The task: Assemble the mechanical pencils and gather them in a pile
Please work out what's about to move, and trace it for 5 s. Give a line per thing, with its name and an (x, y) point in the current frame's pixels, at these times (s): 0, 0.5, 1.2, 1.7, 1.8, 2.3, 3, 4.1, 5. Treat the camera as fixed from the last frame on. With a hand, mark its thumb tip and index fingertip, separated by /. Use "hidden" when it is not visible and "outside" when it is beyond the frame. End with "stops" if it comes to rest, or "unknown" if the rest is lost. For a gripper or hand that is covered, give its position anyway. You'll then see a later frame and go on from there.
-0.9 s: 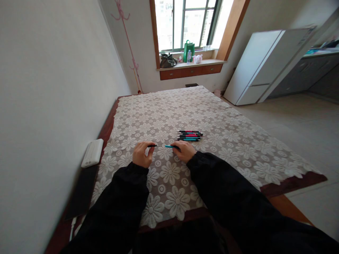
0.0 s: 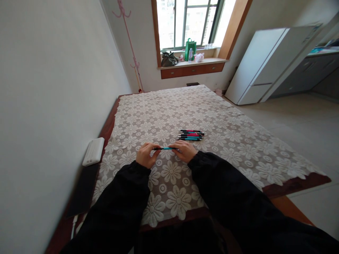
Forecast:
left hand: (159, 150)/(160, 148) (160, 151)/(161, 149) (160, 150)/(158, 148) (160, 149)/(157, 145) (158, 148)/(157, 149) (159, 149)/(158, 146) (160, 148)/(159, 149) (158, 148)/(158, 154) (154, 145)/(154, 154)

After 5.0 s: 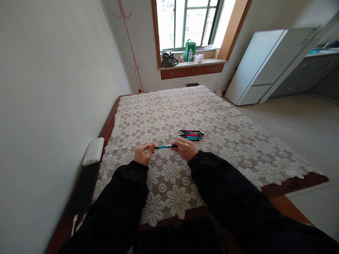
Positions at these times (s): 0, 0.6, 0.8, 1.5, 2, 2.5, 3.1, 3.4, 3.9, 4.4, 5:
turquoise mechanical pencil: (163, 147) (164, 149) (164, 149) (166, 147) (165, 148) (166, 145) (168, 147) (177, 147) (188, 139) stops
left hand: (154, 145)/(153, 154) (155, 146)/(155, 154) (156, 147)/(156, 153) (157, 147)/(158, 154) (157, 148)/(158, 152) (158, 148)/(158, 151) (161, 150)/(161, 149) (160, 149)/(161, 145) (159, 150)/(161, 149) stops
right hand: (171, 149)/(171, 147) (171, 148)/(175, 152) (172, 147)/(176, 152) (173, 146)/(175, 148) (172, 146)/(177, 152) (179, 140)/(171, 144) (176, 145)/(171, 146) (184, 146)/(180, 145) (193, 141)/(193, 140) (190, 142)/(187, 131) (201, 133)/(199, 131)

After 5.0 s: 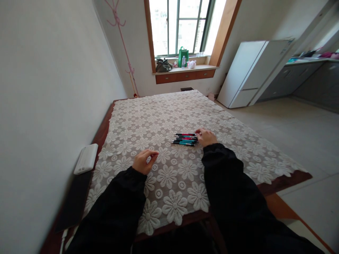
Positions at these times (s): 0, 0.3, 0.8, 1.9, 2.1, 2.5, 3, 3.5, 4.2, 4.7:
red mechanical pencil: (187, 137) (187, 137) (188, 138) (196, 135) (188, 136) (170, 148) (163, 155) (158, 150) (156, 149) (155, 149)
left hand: (156, 155)/(158, 155) (156, 156)/(158, 155) (156, 155)/(158, 155) (156, 156)/(158, 155) (156, 156)/(158, 154) (159, 159)/(159, 152) (157, 157)/(160, 155) (153, 154)/(156, 151) (147, 153)/(150, 150) (147, 153)/(150, 150)
right hand: (196, 136)/(194, 134) (200, 139)/(198, 138) (199, 140)/(198, 140) (198, 126)/(202, 126) (194, 130)/(197, 127) (179, 144)/(181, 138) (169, 163)/(167, 150) (185, 145)/(185, 144) (183, 147)/(180, 146) (178, 146)/(178, 143)

